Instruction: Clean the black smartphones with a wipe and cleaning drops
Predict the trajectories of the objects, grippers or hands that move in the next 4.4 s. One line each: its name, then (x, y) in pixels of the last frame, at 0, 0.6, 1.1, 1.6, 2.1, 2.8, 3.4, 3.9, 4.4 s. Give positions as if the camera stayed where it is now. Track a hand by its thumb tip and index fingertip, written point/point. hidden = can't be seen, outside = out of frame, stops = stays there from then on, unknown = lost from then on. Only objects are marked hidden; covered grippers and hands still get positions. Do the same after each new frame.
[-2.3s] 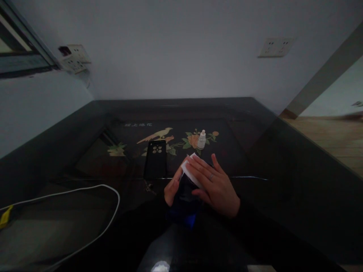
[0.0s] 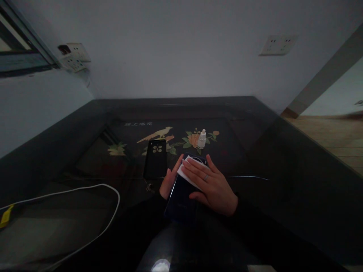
dark blue smartphone: (184, 189) (177, 181) (174, 174) (174, 174) (176, 176) (177, 177) (174, 174) (173, 174) (179, 168)
white wipe: (191, 172) (192, 169) (218, 150) (215, 157) (214, 157) (185, 183) (208, 158) (216, 163) (216, 163)
left hand: (168, 164)/(182, 156) (158, 158)/(172, 150) (153, 157)/(163, 144) (152, 155)/(164, 145) (156, 159)/(165, 145) (160, 158)/(169, 147) (155, 157)/(162, 145) (161, 159)/(161, 148) (168, 162)/(157, 147)
right hand: (188, 197)/(183, 168) (203, 179)/(188, 171) (227, 156)/(216, 146) (213, 163)/(210, 153) (217, 162)/(210, 155) (192, 191)/(180, 190) (209, 163)/(205, 156) (189, 175)/(188, 168) (189, 175)/(185, 167)

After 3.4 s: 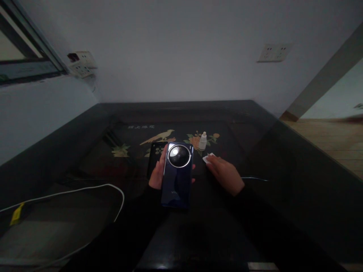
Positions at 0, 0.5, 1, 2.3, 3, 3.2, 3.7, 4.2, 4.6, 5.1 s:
dark blue smartphone: (177, 175) (176, 175) (182, 168) (195, 162) (189, 168) (190, 168) (189, 171) (188, 172) (186, 168) (185, 167)
white wipe: (209, 159) (218, 161) stops
black phone case with charm strap: (155, 157) (155, 157) (155, 157) (173, 160) (172, 162) (174, 161) (187, 171) (188, 172) (186, 168) (185, 167)
left hand: (159, 157)/(165, 147) (164, 160)/(164, 150) (172, 163)/(160, 149) (174, 165)/(170, 159) (182, 170)/(167, 154) (183, 171)/(168, 155) (185, 172)/(171, 156) (187, 174)/(170, 156) (183, 171)/(166, 152) (181, 170)/(165, 152)
right hand: (210, 164)/(207, 158) (191, 175)/(190, 169) (191, 175)/(187, 167) (206, 164)/(208, 150) (197, 169)/(201, 149) (196, 171)/(203, 145) (195, 174)/(198, 149) (194, 176)/(199, 149) (197, 189)/(190, 175) (195, 191)/(191, 187)

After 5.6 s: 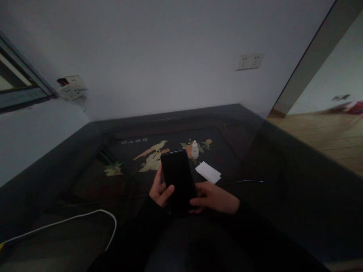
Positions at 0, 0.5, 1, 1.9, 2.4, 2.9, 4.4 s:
dark blue smartphone: (179, 181) (192, 198) (192, 198) (191, 199) (175, 183) (181, 173) (182, 170)
black phone case with charm strap: (179, 181) (192, 198) (192, 198) (191, 199) (175, 183) (181, 173) (182, 170)
left hand: (176, 184)/(159, 165) (186, 199)/(180, 174) (186, 199)/(180, 175) (186, 198)/(180, 175) (171, 177)/(161, 168) (174, 170)/(171, 164) (187, 191)/(178, 164)
right hand: (189, 202)/(184, 196) (202, 169)/(193, 166) (202, 169)/(195, 168) (201, 169)/(196, 165) (184, 198)/(186, 173) (190, 185)/(190, 166) (203, 178)/(199, 171)

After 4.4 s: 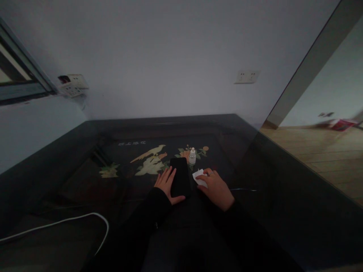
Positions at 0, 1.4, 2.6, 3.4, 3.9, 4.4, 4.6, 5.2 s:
white wipe: (199, 178) (192, 186) stops
left hand: (182, 197)/(174, 170) (183, 195)/(173, 169) (144, 161)/(142, 168) (154, 165)/(154, 167) (179, 195)/(167, 166) (178, 199)/(167, 168) stops
right hand: (199, 185)/(195, 179) (191, 162)/(193, 157) (220, 159)/(227, 164) (205, 165)/(205, 165) (194, 177)/(189, 172) (191, 177)/(187, 170) stops

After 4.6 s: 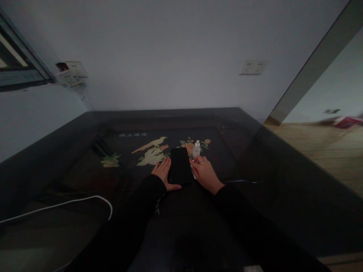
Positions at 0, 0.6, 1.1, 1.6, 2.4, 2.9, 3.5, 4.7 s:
dark blue smartphone: (180, 165) (180, 165) (180, 165) (180, 165) (180, 165) (179, 166) (174, 162) (186, 167)
black phone case with charm strap: (180, 165) (180, 165) (180, 165) (180, 165) (180, 165) (179, 166) (174, 162) (186, 167)
left hand: (180, 188)/(170, 159) (179, 188)/(170, 159) (179, 175)/(170, 159) (179, 187)/(171, 159) (179, 188)/(171, 160) (176, 172)/(170, 160) (168, 162)/(165, 156) (165, 166)/(167, 160)
right hand: (193, 168)/(188, 161) (193, 167)/(189, 162) (193, 167)/(189, 162) (193, 167)/(189, 161) (192, 168)/(188, 161) (192, 168)/(189, 168) (193, 168)/(188, 165) (206, 162)/(202, 166)

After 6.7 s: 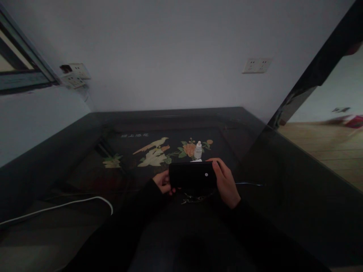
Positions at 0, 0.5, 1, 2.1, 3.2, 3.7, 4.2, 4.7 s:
left hand: (172, 189)/(177, 177) (173, 189)/(178, 176) (173, 188)/(177, 179) (172, 180)/(176, 169) (171, 182)/(175, 174) (172, 181)/(175, 174) (173, 180)/(176, 173) (170, 178)/(174, 164)
right hand: (215, 161)/(208, 164) (215, 161)/(209, 166) (216, 161)/(210, 165) (213, 161)/(212, 168) (211, 163)/(211, 171) (211, 163)/(212, 172) (210, 163)/(211, 171) (212, 161)/(210, 167)

